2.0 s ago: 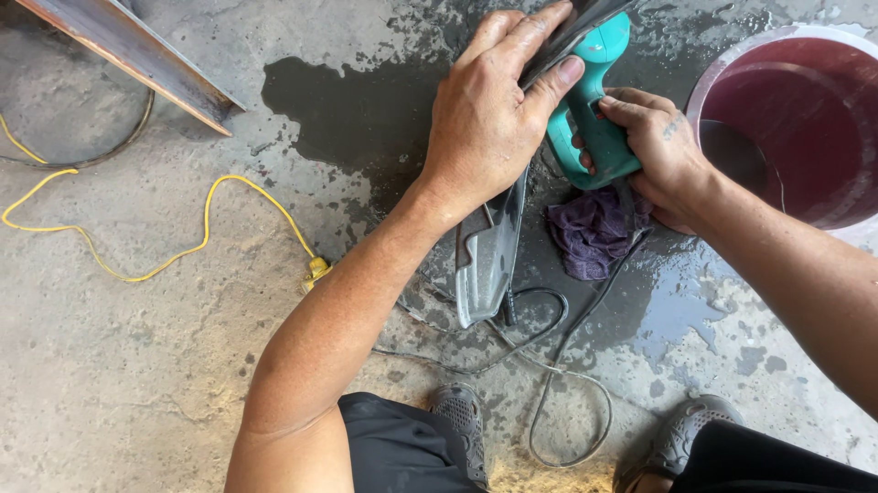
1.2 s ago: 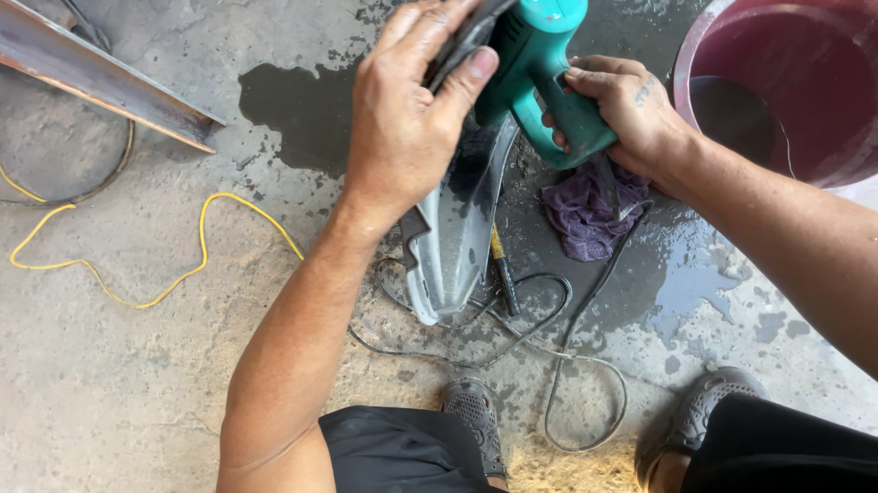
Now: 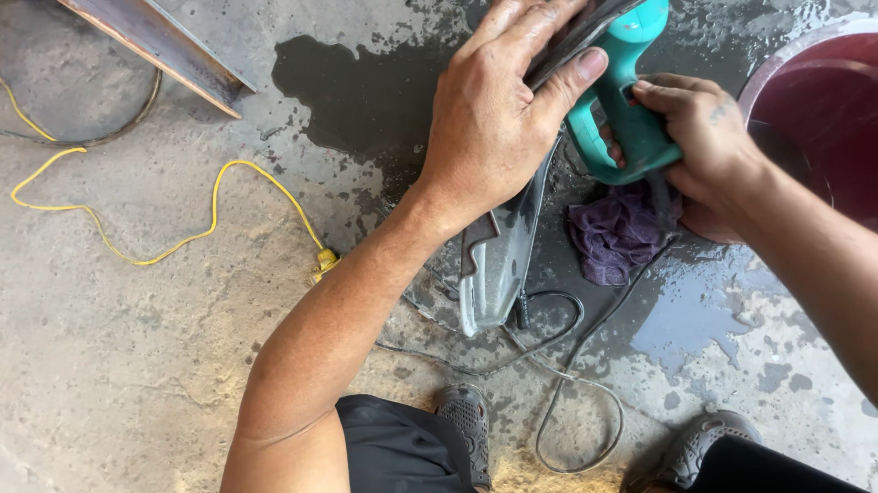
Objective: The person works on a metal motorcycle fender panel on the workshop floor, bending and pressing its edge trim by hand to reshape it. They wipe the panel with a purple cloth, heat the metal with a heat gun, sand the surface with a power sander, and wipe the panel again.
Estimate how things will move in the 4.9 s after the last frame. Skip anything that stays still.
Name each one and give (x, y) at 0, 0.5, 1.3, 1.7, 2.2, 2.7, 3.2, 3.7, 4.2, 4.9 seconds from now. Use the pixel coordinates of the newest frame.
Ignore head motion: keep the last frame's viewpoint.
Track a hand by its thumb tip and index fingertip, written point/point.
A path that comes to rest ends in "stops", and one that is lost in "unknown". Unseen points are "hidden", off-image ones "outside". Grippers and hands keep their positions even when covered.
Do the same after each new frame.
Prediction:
gray motorcycle fender panel: (519, 212) (512, 225) (516, 222) (518, 226) (517, 220) (512, 217) (513, 209) (513, 211) (484, 230) (512, 216)
teal heat gun: (620, 82) (617, 92) (624, 85) (621, 91) (617, 85) (614, 86) (615, 87) (615, 86) (574, 136) (612, 86)
left hand: (598, 54)/outside (607, 71)/(585, 10) (603, 62)/(583, 4) (610, 75)/(592, 10) (597, 69)/(580, 2) (584, 67)/(569, 4) (584, 71)/(565, 13) (584, 61)/outside (553, 64)/(531, 17) (577, 68)/(554, 18)
right hand: (644, 83)/(614, 87) (633, 83)/(606, 88) (654, 87)/(622, 88) (636, 89)/(611, 88) (634, 86)/(607, 89) (638, 83)/(612, 86) (638, 90)/(612, 88) (647, 89)/(615, 99) (570, 80)/(544, 86) (645, 92)/(623, 88)

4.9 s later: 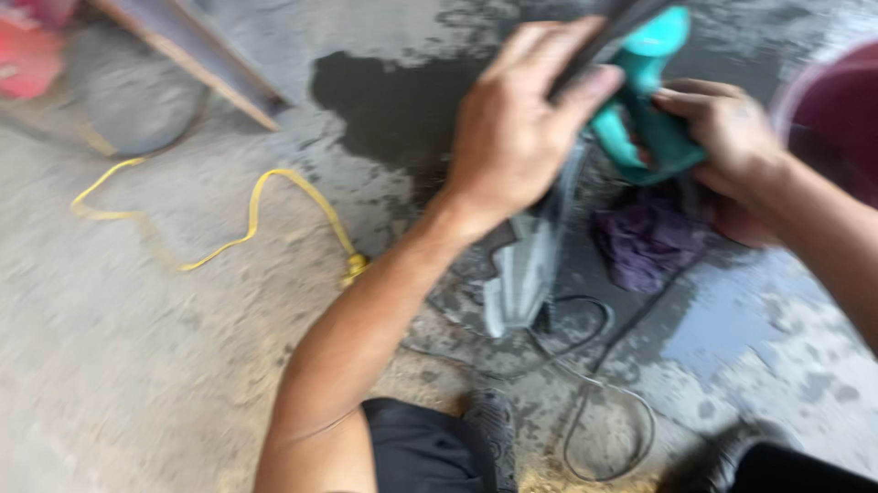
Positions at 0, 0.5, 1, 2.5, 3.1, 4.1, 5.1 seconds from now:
gray motorcycle fender panel: (546, 216) (543, 206) (543, 209) (544, 196) (541, 195) (539, 217) (536, 203)
teal heat gun: (641, 93) (632, 90) (633, 93) (625, 87) (620, 89) (644, 98) (630, 93)
left hand: (611, 76)/(589, 31) (606, 73)/(586, 22) (601, 78)/(583, 25) (594, 69)/(580, 18) (592, 75)/(577, 25) (603, 74)/(595, 18) (588, 68)/(577, 23)
right hand: (674, 98)/(651, 95) (657, 96)/(633, 97) (660, 97)/(636, 107) (649, 90)/(628, 98) (638, 88)/(622, 93) (676, 100)/(643, 107) (660, 93)/(634, 99)

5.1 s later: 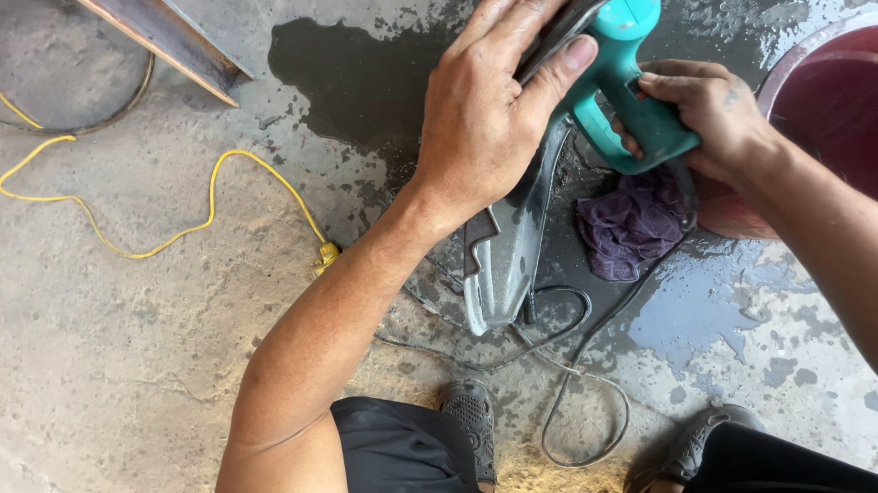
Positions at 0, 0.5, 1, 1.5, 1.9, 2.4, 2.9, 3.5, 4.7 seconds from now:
teal heat gun: (620, 75) (611, 72) (627, 77) (640, 84) (628, 77) (622, 78) (616, 76) (613, 79) (633, 122)
right hand: (652, 76)/(623, 82) (631, 73)/(612, 79) (663, 85)/(627, 95) (683, 85)/(640, 90) (664, 82)/(633, 95) (653, 84)/(623, 83) (636, 78)/(615, 75) (646, 80)/(622, 82) (648, 86)/(619, 100)

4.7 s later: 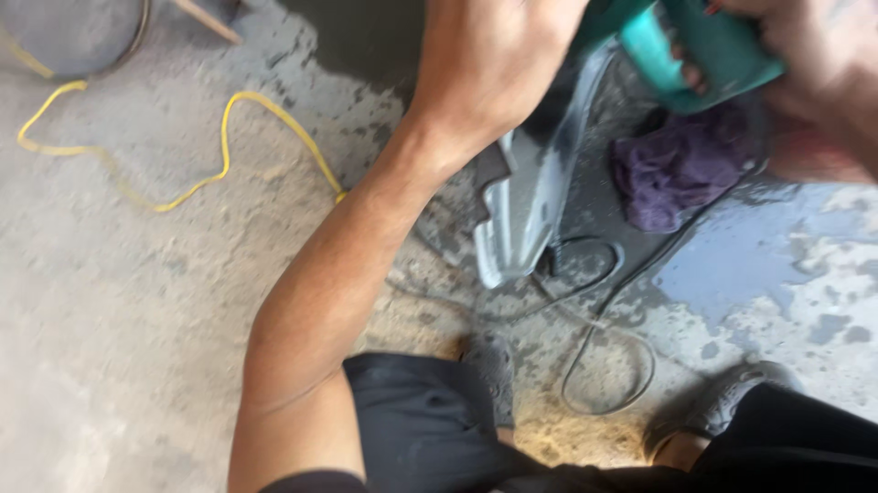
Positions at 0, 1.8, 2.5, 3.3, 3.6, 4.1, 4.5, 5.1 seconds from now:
gray motorcycle fender panel: hidden (476, 25) (404, 47) (513, 153) (531, 84) (526, 91) (520, 86) (523, 77)
teal heat gun: (693, 41) outside (866, 349) (837, 330) stops
right hand: outside/(677, 12) outside (802, 380)/(824, 352) (623, 152)/(612, 129) (618, 148)/(614, 127) (619, 149)/(618, 126) (618, 145)/(618, 123) (607, 154)/(609, 132)

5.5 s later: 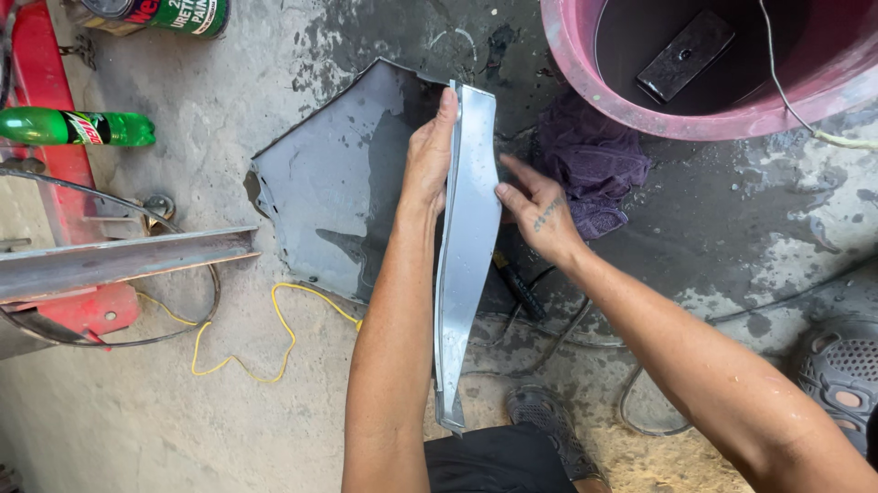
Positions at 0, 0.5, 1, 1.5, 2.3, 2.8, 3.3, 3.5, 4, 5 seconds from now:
gray motorcycle fender panel: (384, 203) (384, 207) (385, 207) (400, 245) (390, 209) (381, 209) (381, 206) (381, 209) (380, 213) (371, 216)
left hand: (453, 97)/(477, 118) (461, 102)/(466, 111) (450, 134)/(455, 138) (403, 152)/(406, 149) (453, 230)/(455, 183) (460, 213)/(459, 200) (461, 200)/(472, 224) (460, 197)/(473, 221) (447, 194)/(476, 213) (440, 104)/(446, 108)
right hand: (500, 189)/(497, 163) (500, 186)/(495, 158) (496, 188)/(492, 160) (522, 196)/(521, 165) (526, 133)/(472, 95) (522, 221)/(497, 183) (495, 209)/(494, 183) (496, 207)/(492, 182) (480, 235)/(490, 180) (481, 203)/(492, 159)

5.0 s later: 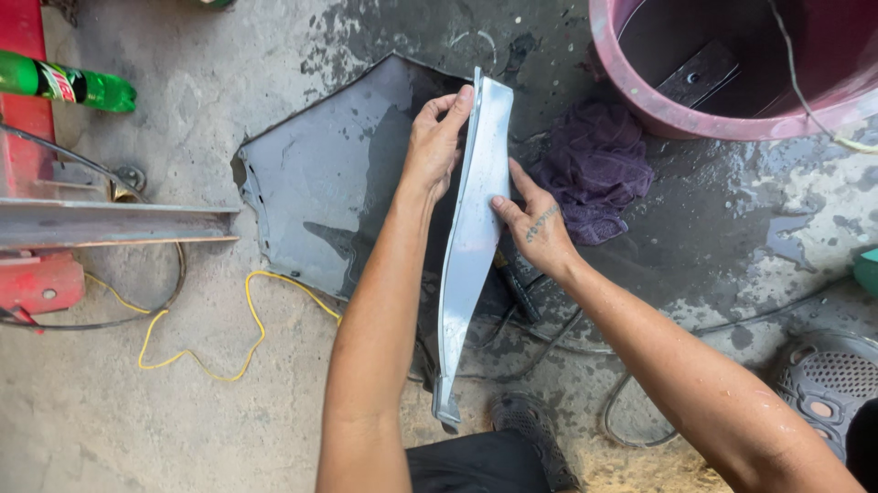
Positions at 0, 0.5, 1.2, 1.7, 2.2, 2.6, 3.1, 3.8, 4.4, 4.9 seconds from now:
gray motorcycle fender panel: (380, 199) (387, 190) (385, 184) (382, 187) (381, 192) (382, 196) (396, 208) (368, 197) (385, 206) (387, 203)
purple cloth: (593, 171) (593, 171) (593, 171) (593, 171) (593, 171) (593, 171) (593, 171) (548, 185) (496, 104) (544, 163)
left hand: (466, 93)/(467, 101) (484, 80)/(478, 79) (487, 80)/(471, 74) (480, 82)/(467, 76) (451, 153)/(462, 172) (451, 152)/(460, 166) (367, 159)/(362, 136) (459, 166)/(462, 183) (464, 169)/(480, 199) (471, 128)/(480, 150)
right hand: (495, 195)/(507, 155) (501, 176)/(508, 137) (508, 140)/(500, 104) (510, 144)/(505, 100) (498, 199)/(492, 175) (497, 198)/(492, 171) (555, 182)/(551, 150) (589, 178)/(585, 160) (496, 187)/(482, 145) (533, 197)/(537, 164)

